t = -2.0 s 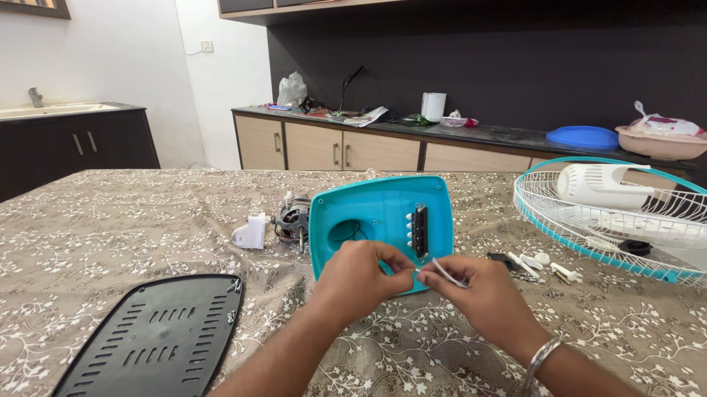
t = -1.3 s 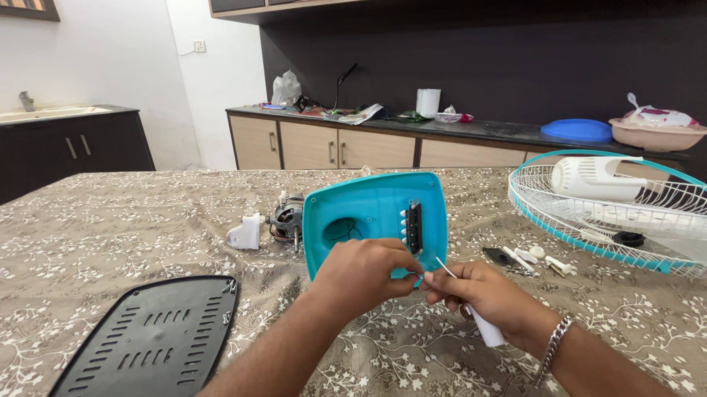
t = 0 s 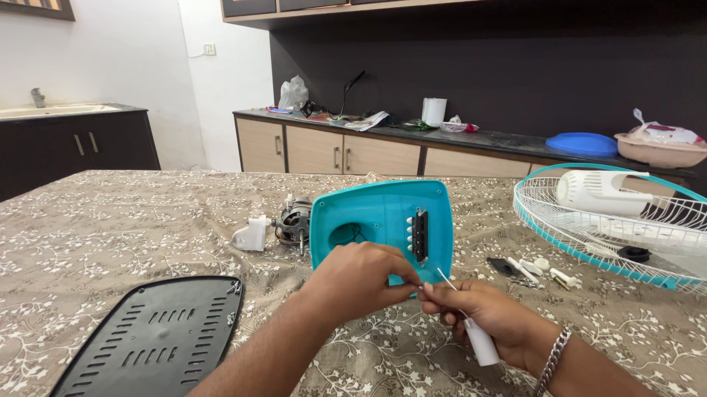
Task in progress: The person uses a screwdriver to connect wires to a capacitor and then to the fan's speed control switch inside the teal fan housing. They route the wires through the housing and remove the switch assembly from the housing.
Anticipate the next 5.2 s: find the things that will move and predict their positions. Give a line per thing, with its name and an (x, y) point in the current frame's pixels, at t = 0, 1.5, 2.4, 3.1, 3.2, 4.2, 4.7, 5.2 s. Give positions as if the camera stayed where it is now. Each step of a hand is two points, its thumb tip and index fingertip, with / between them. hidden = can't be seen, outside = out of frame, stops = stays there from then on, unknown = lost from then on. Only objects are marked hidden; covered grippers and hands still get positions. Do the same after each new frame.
white cylindrical capacitor with leads: (482, 343) (448, 336) (462, 344) (452, 295) (446, 298) (455, 346) (454, 331) (450, 341)
left hand: (413, 296)/(411, 288) (385, 306)/(389, 316) (412, 274)/(415, 263) (409, 282)/(408, 278) (407, 291)/(405, 290) (409, 299)/(400, 301) (375, 259)/(351, 238) (351, 252)/(357, 251)
right hand: (430, 288)/(428, 308) (430, 293)/(425, 283) (438, 270)/(437, 290) (424, 294)/(423, 288) (424, 303)/(428, 289) (418, 309)/(415, 296) (439, 274)/(432, 279) (428, 290)/(422, 286)

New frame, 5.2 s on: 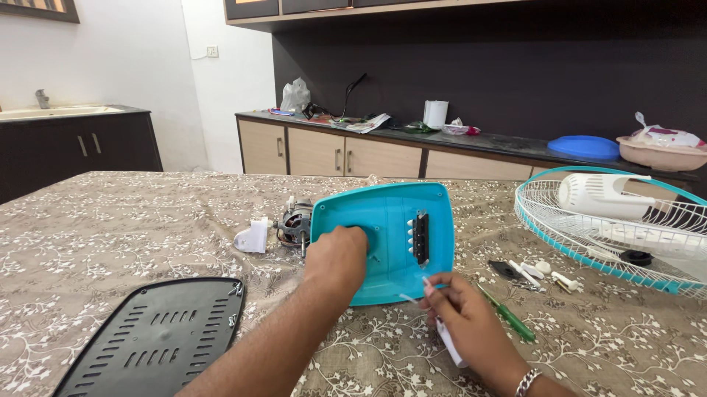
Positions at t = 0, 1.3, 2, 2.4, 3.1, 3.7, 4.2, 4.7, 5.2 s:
white cylindrical capacitor with leads: (452, 344) (436, 343) (444, 347) (444, 349) stops
left hand: (353, 254)/(358, 253) (372, 262)/(361, 254) (358, 263)/(371, 256) (352, 271)/(344, 267) (365, 245)/(362, 243) (367, 251)/(356, 244) (365, 276)/(348, 258) (345, 293)/(336, 262) (346, 273)/(343, 261)
right hand: (430, 293)/(423, 289) (412, 312)/(405, 315) (423, 298)/(408, 303) (422, 300)/(407, 307) (421, 301)/(405, 307) (418, 302)/(411, 307) (418, 305)/(410, 306) (417, 306)/(408, 307) (414, 310)/(408, 312)

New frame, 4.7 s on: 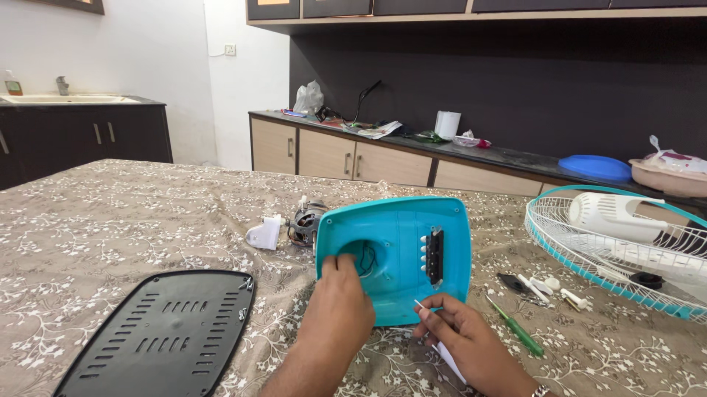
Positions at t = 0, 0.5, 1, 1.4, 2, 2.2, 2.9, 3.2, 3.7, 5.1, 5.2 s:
white cylindrical capacitor with leads: (452, 361) (449, 362) (449, 362) (449, 361) (465, 354) (470, 345) (478, 319) (483, 317) (481, 318) hidden hidden
left hand: (355, 294)/(348, 263) (356, 275)/(353, 263) (359, 269)/(366, 251) (364, 264)/(365, 259) (364, 276)/(358, 257) (353, 257)/(355, 262) (360, 254)/(367, 249) (372, 258)/(376, 251) (372, 257)/(381, 247) (335, 246)/(302, 208) (336, 237)/(299, 208)
right hand: (425, 312)/(416, 313) (423, 316)/(416, 318) (422, 316)/(414, 319) (421, 317)/(414, 320) (449, 292)/(434, 291) (456, 289)/(450, 280) (455, 265)/(455, 263) (458, 266)/(461, 265) (454, 264)/(458, 266) (462, 253)/(459, 253) (463, 254)/(459, 254)

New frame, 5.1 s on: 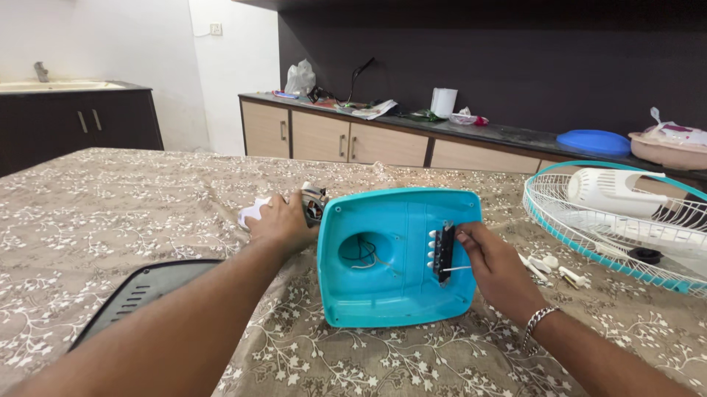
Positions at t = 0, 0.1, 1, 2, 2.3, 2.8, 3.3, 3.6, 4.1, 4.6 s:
teal fan base housing: (398, 257) (398, 256) (398, 263) (394, 261) (386, 249) (385, 243) (387, 241) (400, 242) (393, 258) (390, 249)
left hand: (331, 232)/(296, 193) (332, 223)/(293, 193) (328, 213)/(292, 187) (406, 300)/(368, 260) (376, 284)/(365, 248) (357, 250)/(363, 243) (365, 244)/(367, 240) (371, 240)/(374, 242) (387, 257)/(391, 254) (366, 250)/(390, 246)
right hand: (462, 236)/(459, 236) (463, 237)/(460, 237) (463, 242)/(459, 240) (460, 243)/(457, 235) (453, 234)/(450, 228) (447, 228)/(442, 223) (445, 229)/(440, 223) (459, 231)/(459, 230) (456, 236)/(455, 230) (455, 234)/(453, 231)

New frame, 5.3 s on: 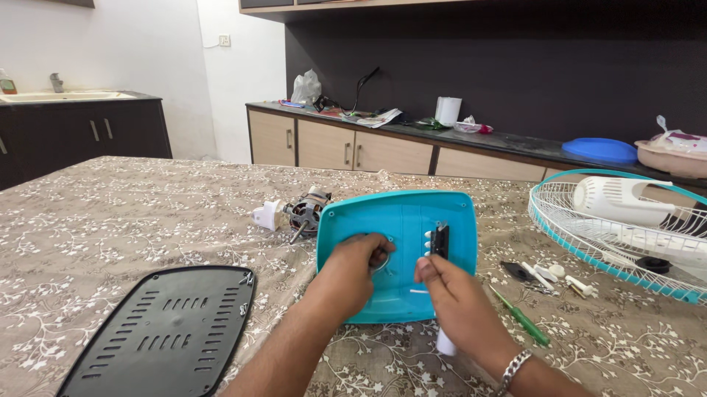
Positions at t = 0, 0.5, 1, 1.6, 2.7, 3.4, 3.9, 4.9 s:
white cylindrical capacitor with leads: (446, 340) (442, 340) (424, 331) (422, 315) hidden (425, 317) (421, 314) (414, 308)
left hand: (365, 273)/(390, 249) (361, 253)/(373, 230) (355, 256)/(352, 237) (362, 257)/(351, 242) (363, 262)/(351, 238) (370, 258)/(345, 252) (368, 258)/(345, 263) (362, 257)/(371, 247)
right hand: (425, 265)/(421, 287) (420, 279)/(404, 282) (386, 272)/(374, 270) (389, 260)/(379, 254) (382, 260)/(380, 255) (378, 260)/(363, 259) (379, 267)/(371, 258) (382, 258)/(376, 261)

